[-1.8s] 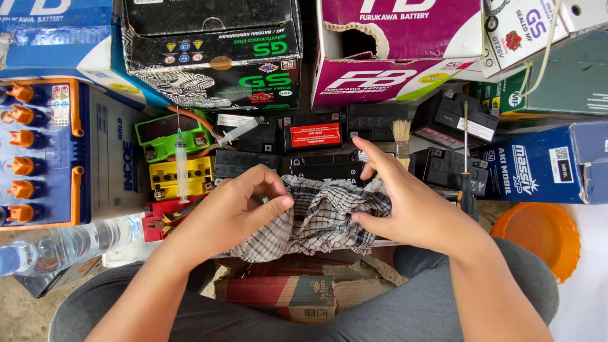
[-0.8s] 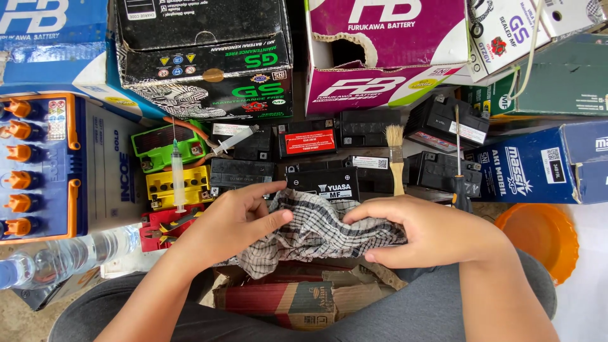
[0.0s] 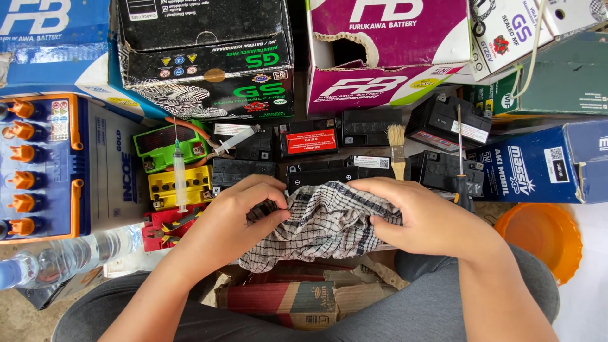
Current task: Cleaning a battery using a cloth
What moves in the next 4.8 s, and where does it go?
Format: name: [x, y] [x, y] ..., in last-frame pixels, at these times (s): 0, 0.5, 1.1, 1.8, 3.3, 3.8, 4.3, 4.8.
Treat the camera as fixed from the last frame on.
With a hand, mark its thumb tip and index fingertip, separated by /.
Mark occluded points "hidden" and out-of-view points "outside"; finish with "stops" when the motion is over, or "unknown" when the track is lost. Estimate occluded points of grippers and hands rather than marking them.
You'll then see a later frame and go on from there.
black and white checkered cloth: [318, 223] [307, 212] [278, 208] [308, 248] [302, 224] [303, 231] [308, 231] [309, 231]
left hand: [279, 215]/[283, 209] [238, 188]/[239, 182] [150, 145]/[156, 139] [165, 300]/[193, 270] [249, 202]/[254, 167] [284, 218]/[292, 193] [295, 225]/[291, 186] [301, 233]/[289, 186]
right hand: [384, 219]/[350, 186] [383, 206]/[357, 164] [381, 229]/[369, 181] [446, 186]/[443, 175] [377, 198]/[372, 210] [332, 225]/[315, 216] [321, 230]/[314, 212] [317, 227]/[313, 222]

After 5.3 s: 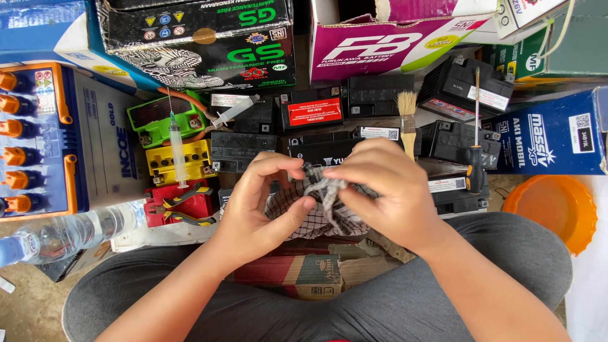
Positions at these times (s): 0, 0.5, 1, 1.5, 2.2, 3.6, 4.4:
black and white checkered cloth: [318, 201] [329, 192] [345, 187] [330, 225] [328, 234] [349, 221] [286, 171]
left hand: [307, 200]/[300, 166] [339, 214]/[327, 196] [291, 208]/[278, 176] [230, 214]/[230, 191] [251, 228]/[266, 192] [193, 235]/[188, 233] [243, 141]/[242, 126]
right hand: [334, 183]/[326, 172] [362, 169]/[359, 165] [433, 143]/[428, 137] [431, 238]/[442, 218] [413, 215]/[410, 206] [491, 207]/[525, 183] [340, 177]/[344, 153]

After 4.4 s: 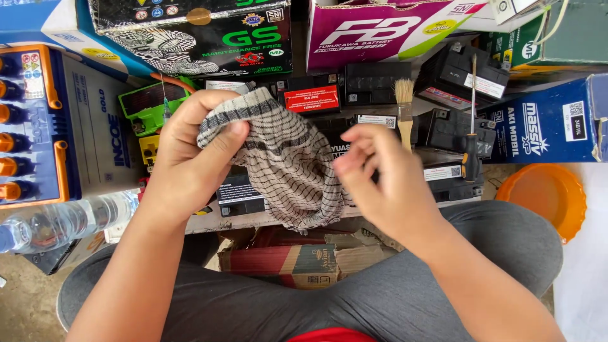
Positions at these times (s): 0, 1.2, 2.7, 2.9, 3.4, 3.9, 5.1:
black and white checkered cloth: [285, 157] [275, 221] [390, 116] [311, 159] [305, 165] [374, 151] [400, 134]
left hand: [242, 126]/[241, 111] [228, 215]/[239, 196] [288, 169]/[302, 170] [274, 156]/[289, 143] [266, 147]/[282, 135] [276, 219]/[287, 198] [305, 247]/[308, 242]
right hand: [339, 163]/[343, 140] [328, 228]/[299, 189] [465, 82]/[495, 41] [332, 180]/[349, 121] [338, 184]/[342, 130] [431, 103]/[440, 78] [447, 100]/[468, 50]

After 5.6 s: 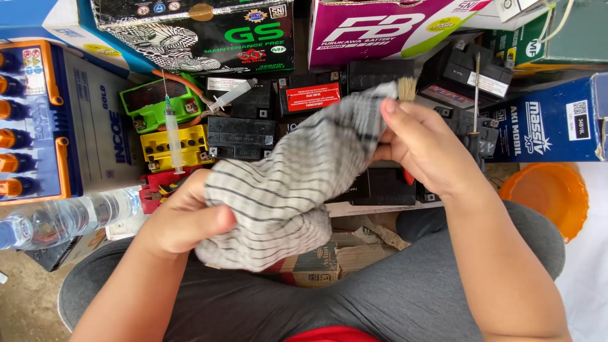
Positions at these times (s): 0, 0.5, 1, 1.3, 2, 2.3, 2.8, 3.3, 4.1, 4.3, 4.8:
black and white checkered cloth: [290, 185] [259, 242] [278, 216] [272, 214] [301, 191] [311, 172] [324, 163] [316, 157] [325, 152] [326, 149] [322, 148]
left hand: [229, 216]/[257, 203] [221, 237]/[258, 221] [233, 242]/[261, 213] [237, 235]/[260, 206] [246, 204]/[267, 162] [234, 159]/[261, 139] [220, 151]/[237, 124] [215, 151]/[205, 123] [207, 163]/[191, 121] [239, 170]/[220, 122] [228, 157]/[212, 109]
right hand: [385, 105]/[355, 125] [354, 261]/[312, 153] [350, 161]/[352, 142] [340, 165]/[328, 199] [435, 185]/[355, 160] [389, 165]/[374, 142] [385, 171]/[397, 140] [401, 158]/[398, 132] [391, 177]/[405, 117] [401, 163]/[393, 110] [388, 162]/[403, 109]

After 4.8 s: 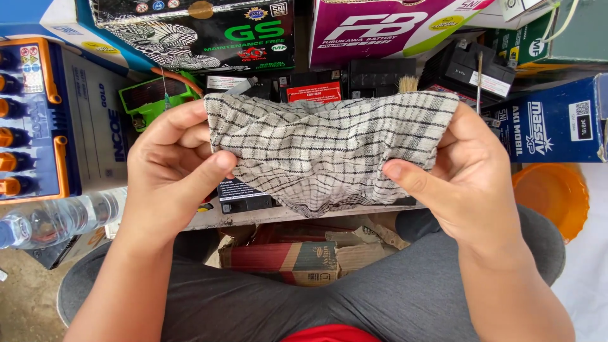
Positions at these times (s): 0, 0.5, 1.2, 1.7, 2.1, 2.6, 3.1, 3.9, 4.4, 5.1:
black and white checkered cloth: [323, 150] [318, 157] [327, 244] [325, 155] [318, 162] [317, 163] [329, 161] [330, 176] [330, 175] [324, 177]
left hand: [228, 159]/[211, 110] [216, 160]/[184, 100] [174, 265]/[181, 263] [259, 116]/[260, 104] [281, 148]/[292, 123] [280, 151]/[291, 124] [367, 177]/[352, 123] [383, 196]/[364, 140] [377, 178]/[369, 133] [253, 156]/[261, 131]
right hand: [389, 165]/[405, 111] [402, 174]/[443, 95] [459, 288]/[431, 276] [382, 109]/[379, 90] [296, 172]/[307, 123] [288, 181]/[307, 126] [394, 120]/[387, 103] [404, 112]/[404, 92] [372, 133]/[366, 123] [299, 214]/[303, 155]

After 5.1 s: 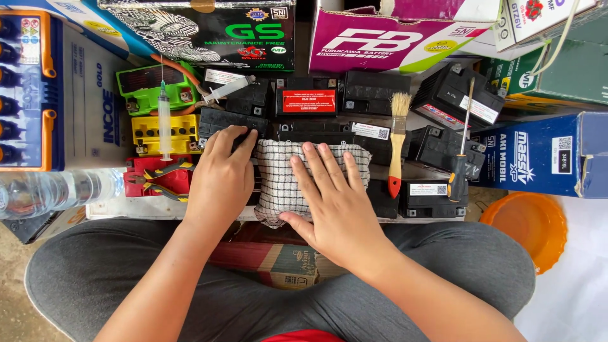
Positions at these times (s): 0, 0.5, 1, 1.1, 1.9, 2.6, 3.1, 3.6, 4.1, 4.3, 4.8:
black and white checkered cloth: [309, 181] [307, 181] [306, 173] [305, 174] [303, 184] [296, 189] [310, 164] [308, 176] [306, 170] [309, 175] [306, 169]
left hand: [243, 153]/[254, 129] [240, 158]/[254, 129] [240, 163]/[254, 132] [239, 162]/[253, 134] [236, 161]/[255, 132] [240, 164]/[257, 137] [232, 166]/[256, 132] [236, 164]/[255, 134] [239, 163]/[256, 132] [236, 165]/[256, 132] [245, 169]/[255, 134]
right hand: [281, 215]/[291, 157] [259, 224]/[277, 159] [257, 195]/[283, 129] [256, 206]/[277, 140] [266, 220]/[285, 162] [267, 209]/[266, 180] [321, 148]/[338, 103] [260, 224]/[264, 168] [263, 181]/[295, 121] [260, 207]/[275, 152] [254, 181]/[279, 119]

